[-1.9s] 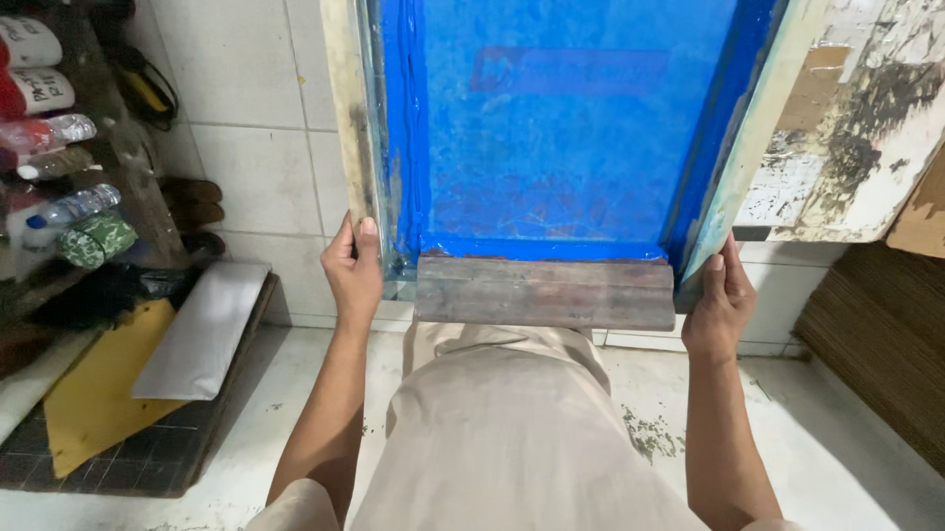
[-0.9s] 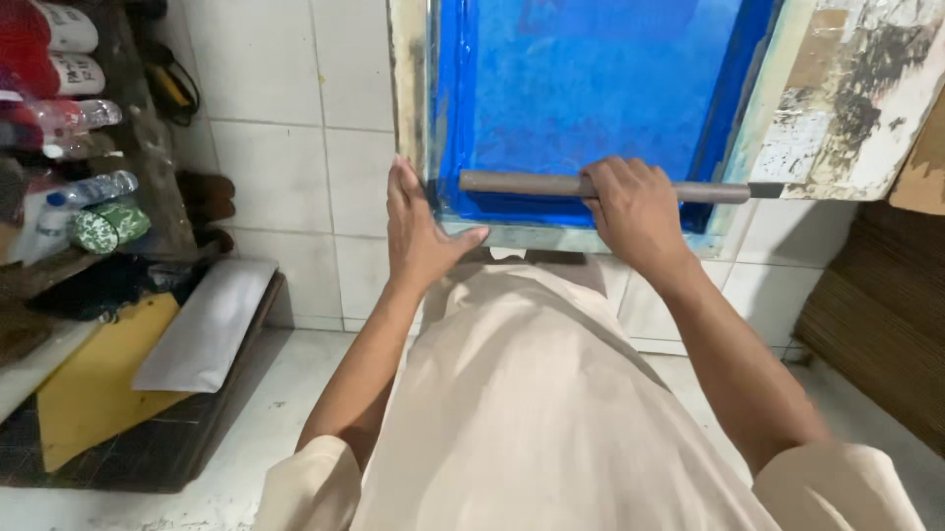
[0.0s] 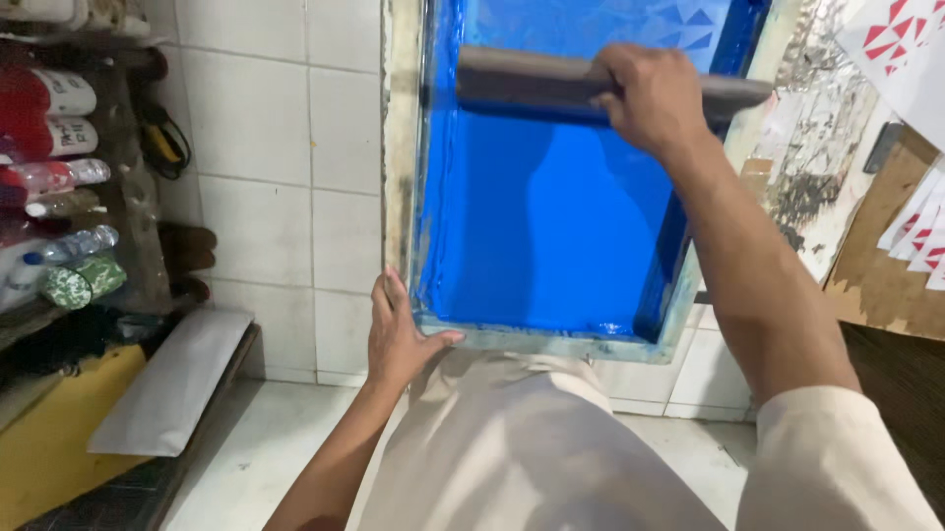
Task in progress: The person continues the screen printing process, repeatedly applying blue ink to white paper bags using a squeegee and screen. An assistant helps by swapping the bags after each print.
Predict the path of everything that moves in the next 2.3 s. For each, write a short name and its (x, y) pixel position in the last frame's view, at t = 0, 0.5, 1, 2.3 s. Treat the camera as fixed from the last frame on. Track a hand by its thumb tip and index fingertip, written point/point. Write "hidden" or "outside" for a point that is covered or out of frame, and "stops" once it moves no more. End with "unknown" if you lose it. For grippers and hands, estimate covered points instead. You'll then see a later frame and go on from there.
wooden screen printing frame with blue mesh: (573, 130) (579, 136) (565, 131) (568, 176)
wooden squeegee: (608, 86) (609, 48) hidden (544, 356)
left hand: (464, 342)/(389, 275) (463, 340)/(387, 275) (463, 338)/(385, 273) (404, 283)/(384, 258)
right hand: (600, 102)/(607, 89) (628, 66)/(601, 33) unknown

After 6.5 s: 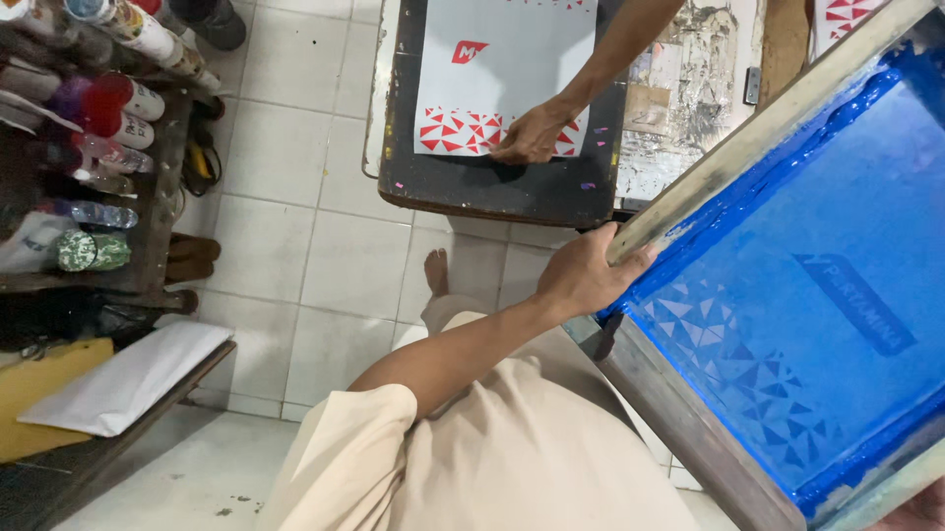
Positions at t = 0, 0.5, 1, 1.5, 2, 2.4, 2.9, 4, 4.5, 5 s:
wooden screen printing frame with blue mesh: (845, 302) (743, 185) (653, 55) (523, 38) (515, 63) (513, 66) (513, 62) (513, 72) stops
wooden squeegee: (694, 428) (593, 312) (550, 214) (492, 168) (493, 179) (491, 179) (487, 169) stops
left hand: (655, 260)/(625, 254) (572, 161)/(561, 170) (453, 110)/(460, 122) (366, 107)/(362, 131) (366, 127)/(374, 140) (368, 119)/(376, 134) (371, 117)/(379, 132) (372, 113)/(376, 125) (372, 112)/(373, 134) (372, 112)/(376, 135)

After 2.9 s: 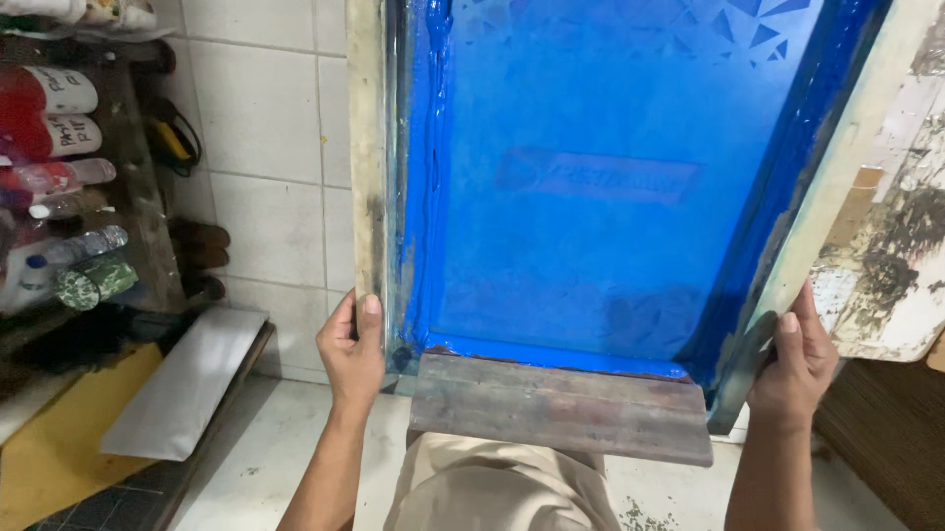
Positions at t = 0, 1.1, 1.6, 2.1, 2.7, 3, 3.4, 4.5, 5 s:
left hand: (373, 306)/(387, 307) (373, 304)/(380, 291) (372, 302)/(380, 325) (373, 300)/(384, 316) (372, 304)/(384, 303) (374, 307)/(382, 292) (376, 310)/(369, 285) (368, 313)/(372, 304) (370, 310)/(377, 306)
right hand: (789, 327)/(806, 285) (786, 321)/(820, 291) (786, 322)/(821, 292) (785, 320)/(819, 292) (790, 324)/(819, 294) (785, 324)/(818, 295) (786, 327)/(818, 300) (775, 320)/(794, 290) (775, 321)/(795, 293)

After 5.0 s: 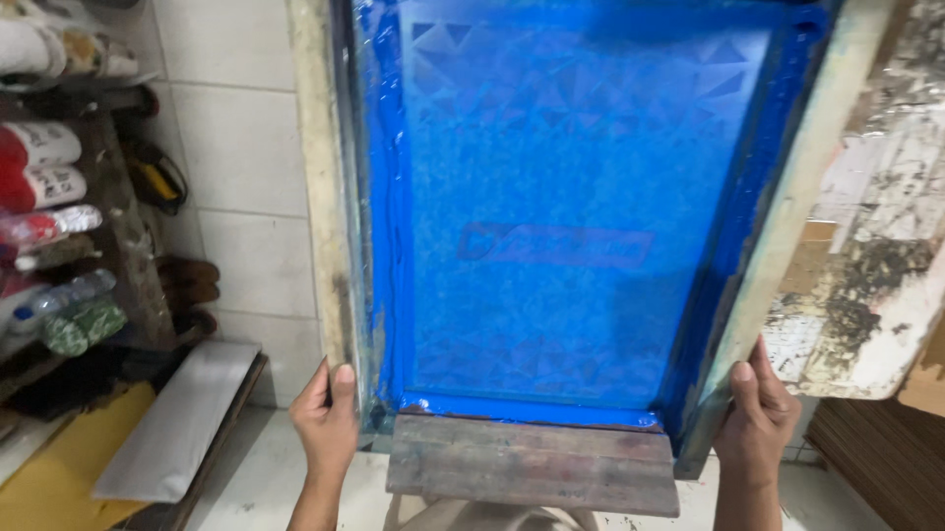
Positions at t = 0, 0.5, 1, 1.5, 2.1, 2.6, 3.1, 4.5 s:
wooden screen printing frame with blue mesh: (561, 229) (563, 231) (562, 231) (564, 232) (567, 242) (561, 238) (559, 281) (564, 211)
left hand: (346, 378)/(355, 370) (349, 380)/(355, 360) (347, 380)/(360, 366) (343, 379)/(359, 369) (343, 380)/(341, 401) (340, 358)/(341, 341) (344, 419)/(312, 369) (431, 474)/(340, 384)
right hand: (741, 376)/(761, 346) (744, 378)/(764, 343) (745, 377)/(765, 342) (751, 378)/(778, 351) (747, 376)/(769, 341) (750, 378)/(770, 344) (517, 502)/(520, 473) unknown

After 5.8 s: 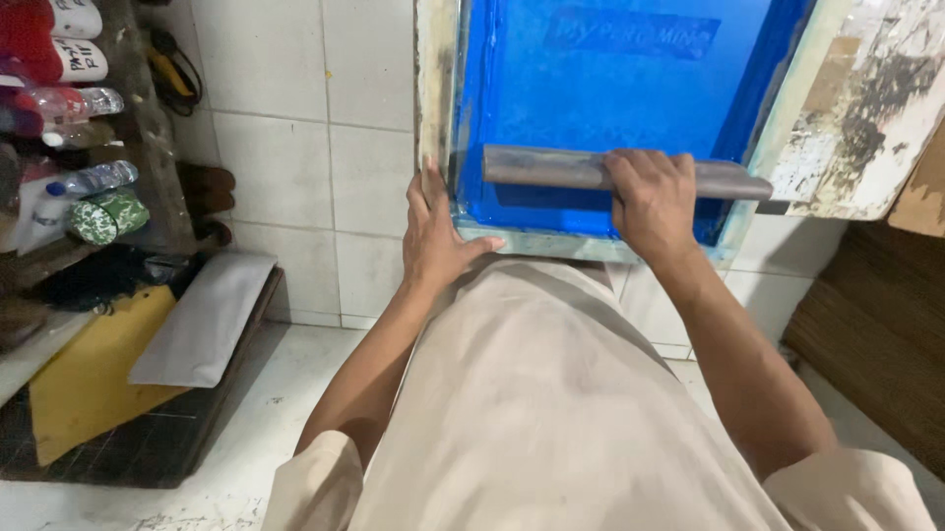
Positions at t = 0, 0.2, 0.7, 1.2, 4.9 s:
wooden screen printing frame with blue mesh: (628, 41) (627, 57) (626, 25) (701, 30) outside
wooden squeegee: (623, 174) (610, 223) (590, 242) (637, 280) outside
left hand: (504, 253)/(430, 164) (505, 256)/(432, 161) (428, 162)/(424, 163) (467, 233)/(456, 229) outside/(725, 487)
right hand: (620, 183)/(606, 171) (602, 239)/(592, 224) (772, 159)/(825, 123) (837, 157)/(811, 118) outside

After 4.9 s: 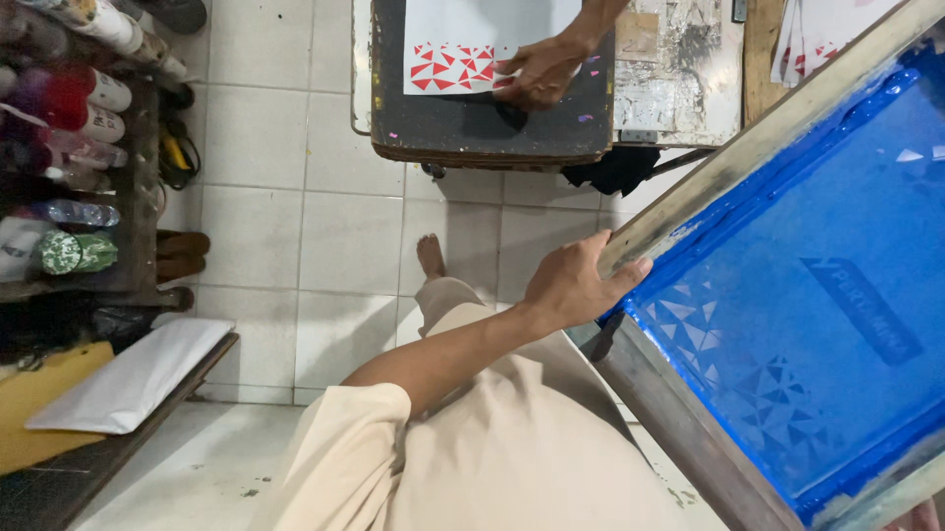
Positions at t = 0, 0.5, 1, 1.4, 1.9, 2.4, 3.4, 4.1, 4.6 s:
wooden screen printing frame with blue mesh: (853, 310) (823, 247) (718, 68) outside outside outside outside outside outside
wooden squeegee: (706, 435) (668, 377) (557, 205) (566, 140) (500, 124) (493, 132) (487, 120) (489, 127) (484, 91)
left hand: (648, 277)/(615, 252) (622, 180)/(598, 185) (544, 73)/(537, 81) (443, 13)/(449, 46) (353, 80)/(359, 91) (351, 100)/(354, 111) (353, 87)/(355, 96) (354, 104)/(354, 106) (355, 47)/(363, 70)
right hand: (936, 471)/(933, 460) (896, 428)/(889, 419) unknown

